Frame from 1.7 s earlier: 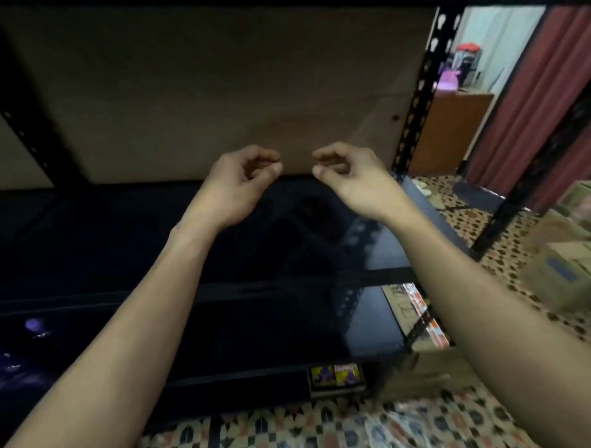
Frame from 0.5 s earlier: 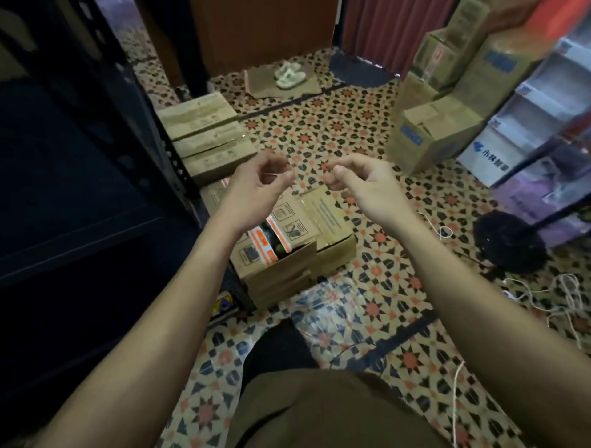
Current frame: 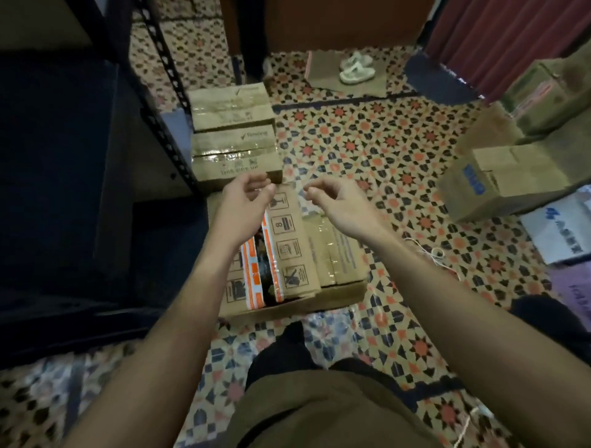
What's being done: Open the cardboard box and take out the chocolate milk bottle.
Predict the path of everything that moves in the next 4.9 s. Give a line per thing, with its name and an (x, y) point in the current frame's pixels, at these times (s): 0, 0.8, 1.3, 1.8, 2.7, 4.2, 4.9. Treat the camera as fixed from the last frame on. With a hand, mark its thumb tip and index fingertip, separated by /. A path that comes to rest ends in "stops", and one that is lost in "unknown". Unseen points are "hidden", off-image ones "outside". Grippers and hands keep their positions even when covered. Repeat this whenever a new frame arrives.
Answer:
cardboard box with orange and white tape: (265, 251) (265, 251) (260, 255) (259, 255) (280, 277) (305, 339) outside
left hand: (273, 183)/(267, 173) (275, 253)/(266, 255) (278, 287)/(270, 297) (269, 299)/(266, 307) (292, 340)/(291, 341) outside outside
right hand: (309, 188)/(300, 189) (282, 196)/(278, 200) (265, 202)/(261, 197) (261, 199)/(257, 189) (270, 211)/(268, 207) (300, 254)/(303, 253) (219, 425)/(227, 429)

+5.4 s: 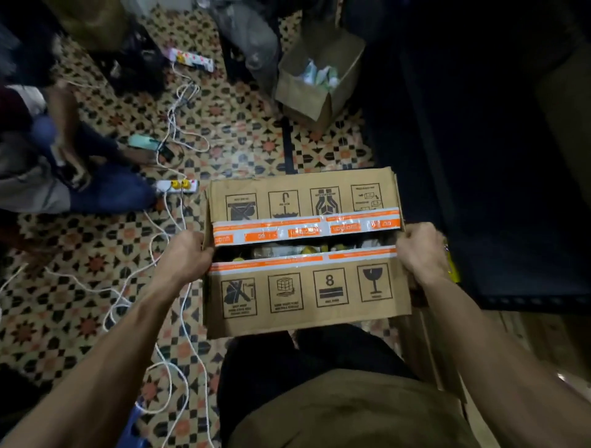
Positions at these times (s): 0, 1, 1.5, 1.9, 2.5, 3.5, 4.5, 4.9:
cardboard box with orange and white tape: (307, 251) (330, 167) (371, 189) (378, 190) (354, 217) (345, 250) (343, 249) (347, 252)
left hand: (222, 245)/(215, 258) (296, 114)/(286, 112) (360, 124)/(353, 122) (386, 133)/(377, 132) (375, 176)/(369, 175) (366, 222)/(364, 221) (371, 228)/(369, 229) (374, 230)/(371, 232)
right hand: (400, 236)/(395, 246) (391, 249)/(382, 245) (398, 288)/(393, 285) (373, 285)/(370, 282) (336, 282)/(331, 278) (330, 293)/(327, 290) (349, 295)/(345, 299) (372, 308)/(374, 314)

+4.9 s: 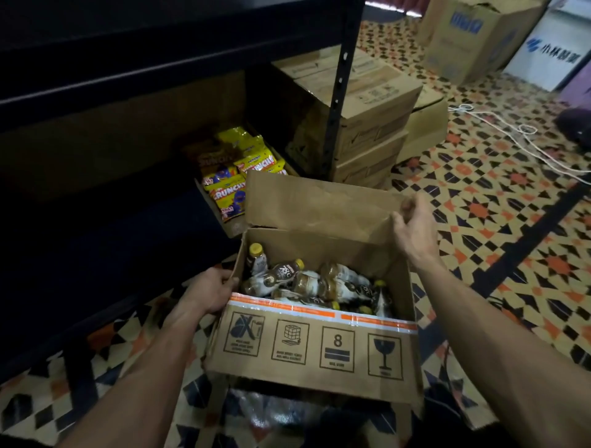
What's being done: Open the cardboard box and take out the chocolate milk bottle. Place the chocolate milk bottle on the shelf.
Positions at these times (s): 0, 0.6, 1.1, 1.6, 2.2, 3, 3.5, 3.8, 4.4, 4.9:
cardboard box with orange and white tape: (319, 300) (338, 301) (345, 313) (339, 336) (335, 327) stops
chocolate milk bottle with yellow cap: hidden hidden hidden (315, 334) (315, 334) (303, 330) (300, 302) (285, 235) hidden hidden
chocolate milk bottle with yellow cap: hidden hidden hidden (341, 361) (341, 361) (336, 339) (330, 300) (336, 232) hidden hidden
left hand: (237, 275)/(242, 281) (271, 258)/(269, 263) (298, 273)/(291, 283) (287, 371)/(280, 352) (290, 382)/(290, 363) (329, 321)/(327, 304) (307, 281)/(307, 265) (286, 201)/(283, 187) unknown
right hand: (393, 212)/(401, 205) (423, 240)/(425, 228) (407, 278)/(420, 261) (409, 329)/(423, 301) (395, 326)/(400, 296) (350, 334)/(356, 320) (327, 294)/(328, 282) (322, 225)/(322, 214) unknown

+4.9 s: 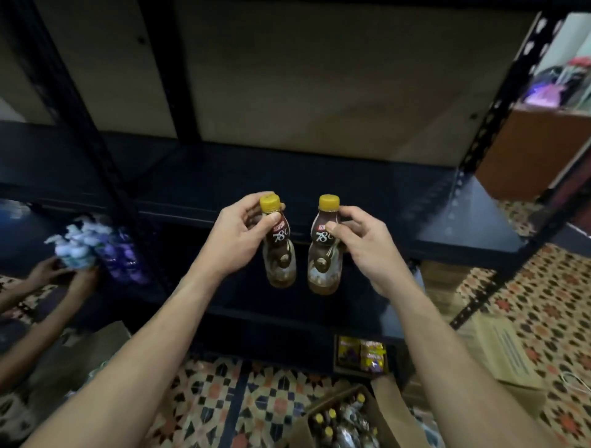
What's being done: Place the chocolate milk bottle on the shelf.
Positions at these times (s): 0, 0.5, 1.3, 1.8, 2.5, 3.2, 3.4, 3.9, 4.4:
chocolate milk bottle with yellow cap: (278, 243) (163, 170) (142, 156) (138, 155) (132, 152) (118, 153) (117, 154) (110, 152) (115, 168)
chocolate milk bottle with yellow cap: (325, 246) (211, 163) (174, 150) (181, 156) (172, 153) (159, 153) (149, 152) (144, 151) (146, 158)
left hand: (276, 215)/(278, 194) (164, 148)/(164, 132) (148, 139)/(147, 120) (151, 146)/(122, 116) (149, 141)/(143, 112) (136, 144)/(130, 134) (136, 147)/(136, 130) (131, 144)/(133, 128) (151, 128)/(154, 108)
right hand: (328, 224)/(323, 212) (231, 152)/(232, 143) (198, 150)/(198, 136) (191, 169)/(209, 147) (181, 188)/(192, 182) (173, 195)/(186, 182) (167, 195)/(179, 180) (163, 195)/(177, 180) (206, 191)/(218, 179)

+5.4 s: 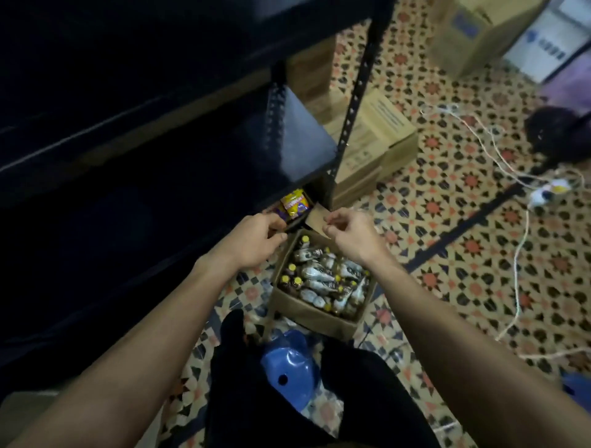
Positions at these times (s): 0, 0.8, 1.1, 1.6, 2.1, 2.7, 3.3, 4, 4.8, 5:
chocolate milk bottle with yellow cap: (293, 274) (294, 269) (294, 268) (293, 269) (294, 263) (294, 229) (213, 161) outside outside outside
chocolate milk bottle with yellow cap: (319, 273) (319, 273) (312, 272) (310, 272) (308, 260) (318, 227) (274, 83) hidden hidden hidden
left hand: (285, 233)/(287, 224) (298, 268)/(300, 263) (294, 271)/(296, 266) (294, 271)/(294, 265) (298, 259)/(295, 253) (296, 223)/(292, 215) (204, 117)/(188, 111) outside outside outside
right hand: (326, 227)/(323, 223) (326, 275)/(330, 265) (322, 277)/(324, 268) (315, 277)/(322, 269) (310, 257)/(316, 250) (319, 224)/(332, 215) (265, 90)/(279, 58) outside outside outside

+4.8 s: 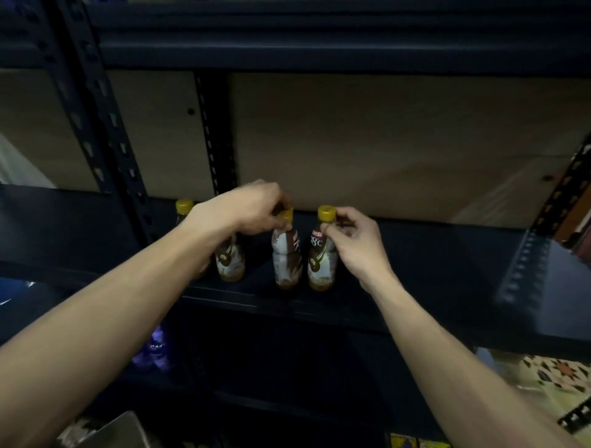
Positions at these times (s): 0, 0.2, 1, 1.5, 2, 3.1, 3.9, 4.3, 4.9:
chocolate milk bottle with yellow cap: (286, 251) (279, 250) (265, 247) (261, 245) (264, 246) (266, 244) hidden hidden hidden
chocolate milk bottle with yellow cap: (322, 250) (316, 253) (311, 249) (299, 248) (299, 247) (306, 257) hidden hidden hidden
left hand: (290, 225)/(284, 216) (282, 226)/(282, 211) (272, 218)/(273, 201) (266, 221)/(269, 202) (267, 222)/(274, 202) (333, 246)/(334, 224) outside outside outside
right hand: (324, 224)/(323, 214) (318, 228)/(316, 219) (301, 284)/(313, 264) (294, 285)/(302, 266) (294, 287)/(301, 268) (370, 298)/(373, 285) outside outside outside

